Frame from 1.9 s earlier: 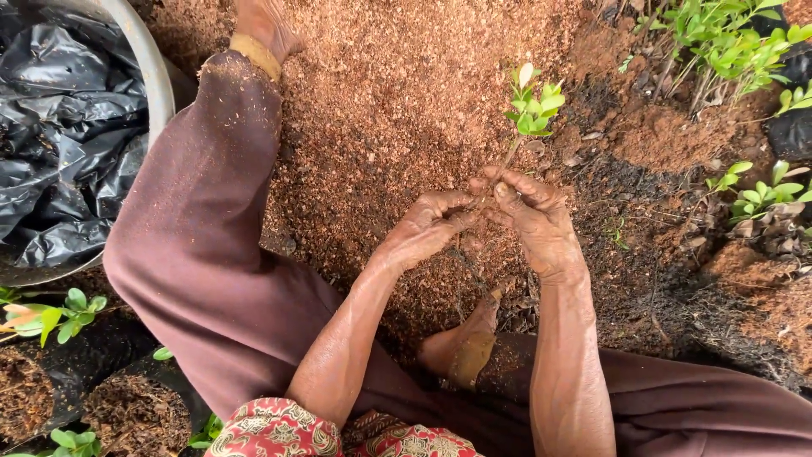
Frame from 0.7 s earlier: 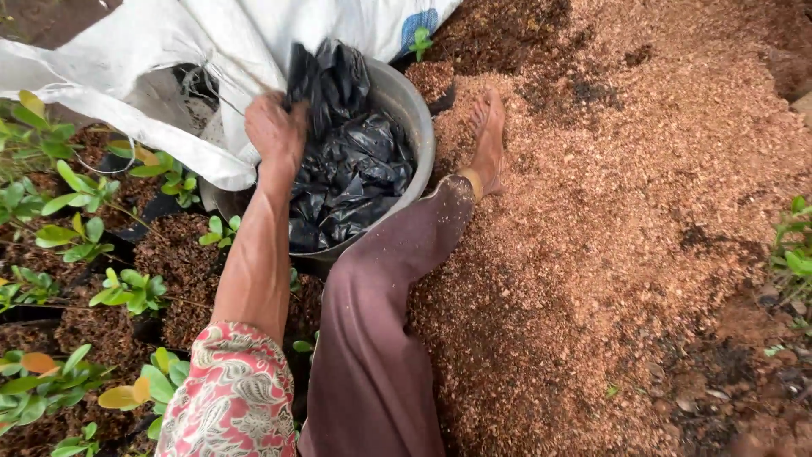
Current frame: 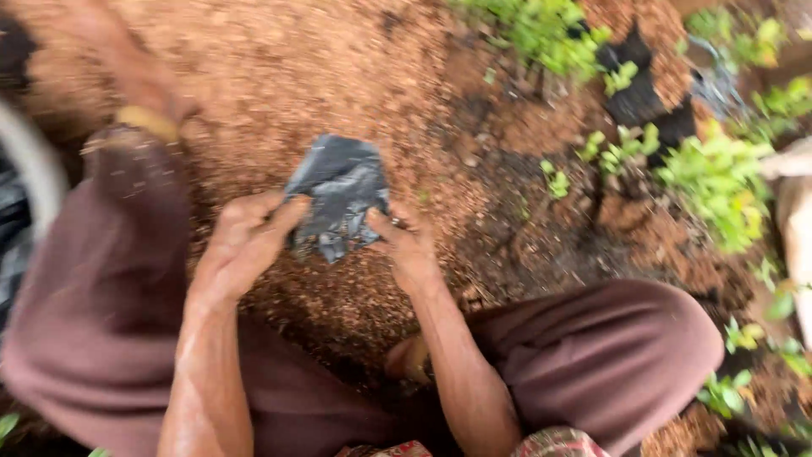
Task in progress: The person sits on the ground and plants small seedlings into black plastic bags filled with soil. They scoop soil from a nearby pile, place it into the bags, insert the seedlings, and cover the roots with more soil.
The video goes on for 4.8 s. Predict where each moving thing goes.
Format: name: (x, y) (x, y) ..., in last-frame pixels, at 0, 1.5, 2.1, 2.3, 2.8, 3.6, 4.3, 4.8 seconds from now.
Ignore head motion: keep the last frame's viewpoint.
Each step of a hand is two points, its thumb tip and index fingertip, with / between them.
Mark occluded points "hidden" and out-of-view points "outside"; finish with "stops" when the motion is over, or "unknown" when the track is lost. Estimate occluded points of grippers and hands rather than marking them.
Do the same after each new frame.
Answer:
small black plastic planting bag: (337, 197) (359, 262) (341, 234) (345, 236) (384, 237) (481, 236) (372, 258) (379, 263)
left hand: (301, 204)/(307, 223) (344, 263)/(359, 251) (303, 242)/(302, 232) (315, 231)/(318, 221) (351, 261)/(336, 232) (335, 222)/(344, 206) (321, 201)/(311, 198) (334, 210)/(334, 214)
right hand: (372, 215)/(376, 203) (359, 257)/(365, 249) (390, 239)/(388, 229) (373, 229)/(371, 219) (356, 237)/(395, 198) (401, 235)/(419, 227) (381, 236)/(382, 235) (410, 225)/(397, 233)

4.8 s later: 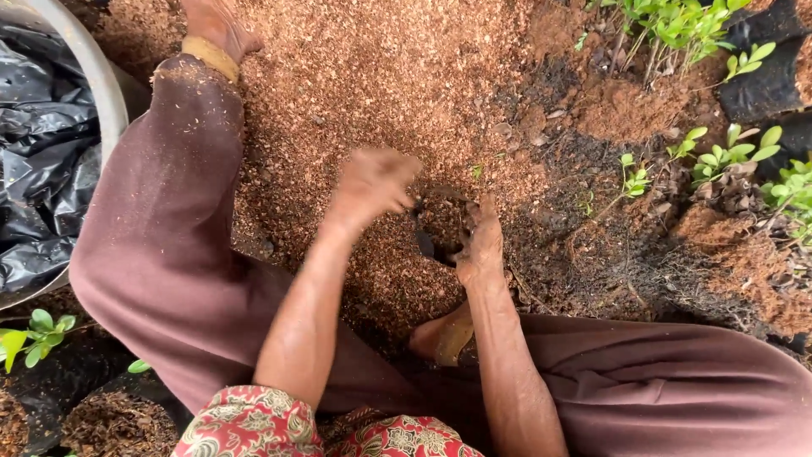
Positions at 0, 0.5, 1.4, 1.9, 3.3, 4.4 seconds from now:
small green seedling: (624, 194) (624, 194) (624, 194) (624, 194) (624, 194) (633, 152)
small black plastic planting bag: (445, 227) (442, 231) (431, 221) (420, 243) (444, 217) (443, 229)
left hand: (411, 165)/(409, 169) (396, 242)/(386, 213) (434, 225)/(432, 230) (332, 110)/(298, 69) (440, 233)/(449, 232) (487, 148)/(498, 129)
right hand: (488, 193)/(467, 200) (490, 200)/(471, 204) (478, 192)/(444, 197) (433, 223)/(439, 221) (478, 219)/(478, 233) (577, 179)/(580, 178)

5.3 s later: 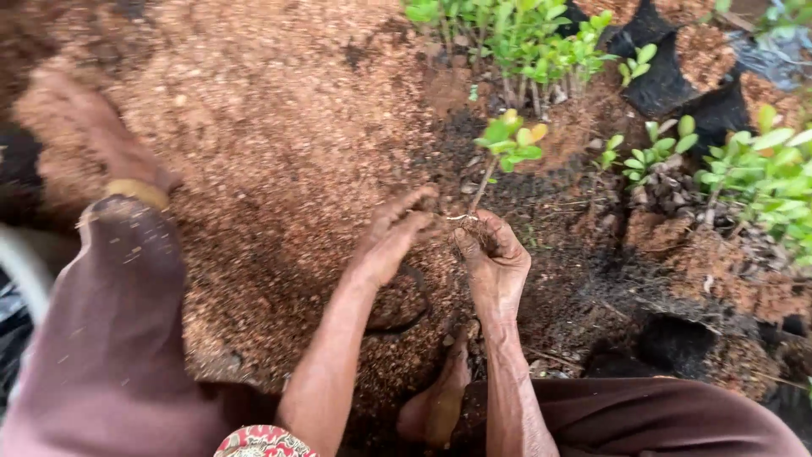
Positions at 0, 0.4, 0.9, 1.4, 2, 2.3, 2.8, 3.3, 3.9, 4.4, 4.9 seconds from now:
small green seedling: (495, 163) (362, 206) (349, 215) (355, 211) (337, 211) (353, 215) (364, 244) (195, 250) (238, 295) (300, 322) (139, 382)
small black plastic planting bag: (393, 302) (393, 302) (393, 302) (393, 302) (393, 302) (393, 302) (393, 302) (393, 302) (384, 292) (387, 294) (376, 302)
left hand: (431, 216)/(436, 190) (403, 253)/(398, 216) (394, 267)/(394, 230) (395, 253)/(397, 226) (356, 239)/(399, 224) (374, 260)/(388, 222) (379, 286)/(377, 261) (284, 270)/(280, 246) (309, 302)/(314, 284) (322, 331)/(318, 296) (226, 347)/(226, 341)
right hand: (458, 237)/(479, 216) (396, 261)/(403, 245) (400, 276)/(408, 239) (390, 280)/(400, 243) (390, 271)/(396, 240) (387, 273)/(392, 242) (390, 288)/(395, 272) (473, 246)/(477, 236) (393, 305)/(416, 280) (414, 300)/(420, 272) (390, 311)/(388, 299)

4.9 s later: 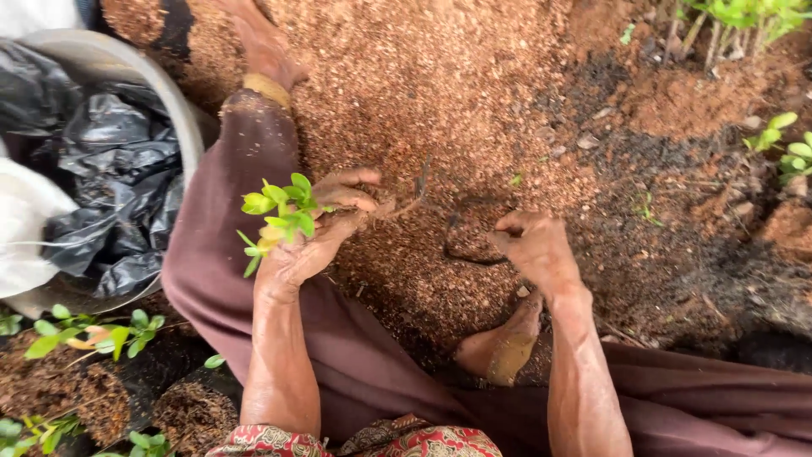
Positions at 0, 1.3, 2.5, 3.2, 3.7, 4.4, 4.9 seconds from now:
small green seedling: (311, 218) (330, 199) (346, 167) (408, 286) (433, 277) (468, 273) (465, 274)
left hand: (360, 222)/(367, 214) (334, 175)/(333, 168) (410, 199)/(412, 181) (457, 279)/(470, 241) (468, 274)/(486, 241) (472, 243)/(487, 235) (467, 240)/(484, 228)
right hand: (498, 240)/(496, 229) (467, 242)/(463, 231) (528, 221)/(526, 222) (513, 204)/(499, 203) (495, 220)/(501, 238) (511, 226)/(496, 221) (510, 238)/(493, 217)

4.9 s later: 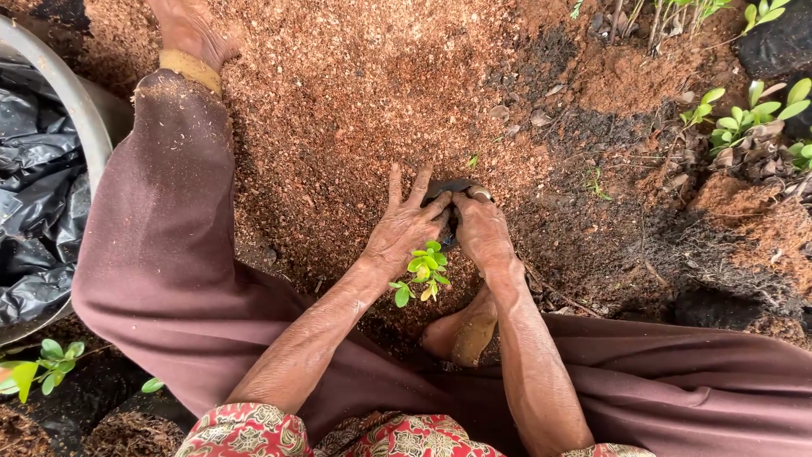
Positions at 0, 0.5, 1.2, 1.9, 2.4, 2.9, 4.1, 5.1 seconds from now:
small green seedling: (426, 260) (422, 234) (460, 203) (456, 205) (454, 226) (445, 211) (438, 214) (442, 216)
left hand: (426, 226)/(442, 213) (422, 226)/(440, 206) (445, 190)/(446, 193) (443, 188)/(443, 197) (434, 214)/(434, 214) (437, 203)/(436, 204) (446, 203)/(439, 206) (417, 202)/(423, 211)
right hand: (468, 221)/(450, 201) (466, 223)/(454, 207) (440, 251)/(431, 236) (451, 239)/(436, 233) (398, 90)/(417, 22) (456, 130)/(464, 125) (475, 223)/(472, 208) (414, 100)/(430, 72)

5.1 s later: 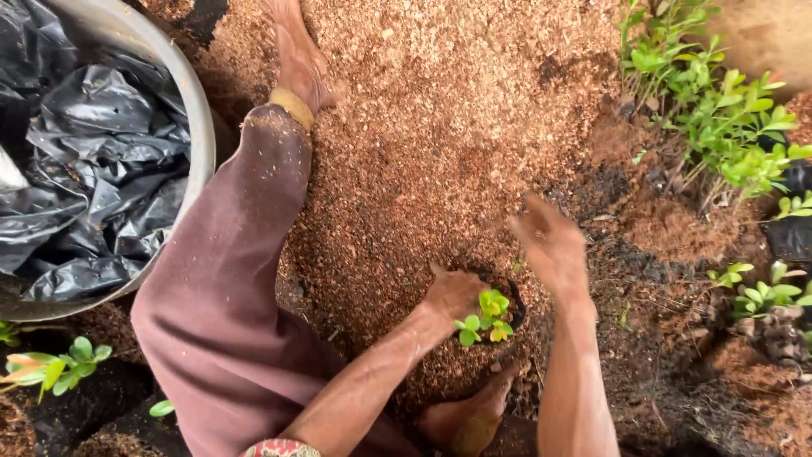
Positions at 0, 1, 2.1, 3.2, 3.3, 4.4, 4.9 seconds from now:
small green seedling: (486, 317) (490, 316) (481, 313) (477, 317) (478, 317) (467, 311) (483, 323)
left hand: (465, 295)/(468, 306) (489, 309)/(490, 314) (493, 310)/(487, 312) (468, 299)/(471, 309) (474, 299)/(473, 308) (482, 317)/(470, 319) (485, 306)/(487, 313)
right hand: (512, 223)/(530, 198) (551, 275)/(580, 273) (506, 316)/(524, 299) (485, 241)/(482, 244) (499, 247)/(500, 247) (509, 340)/(529, 309) (471, 318)/(497, 299)

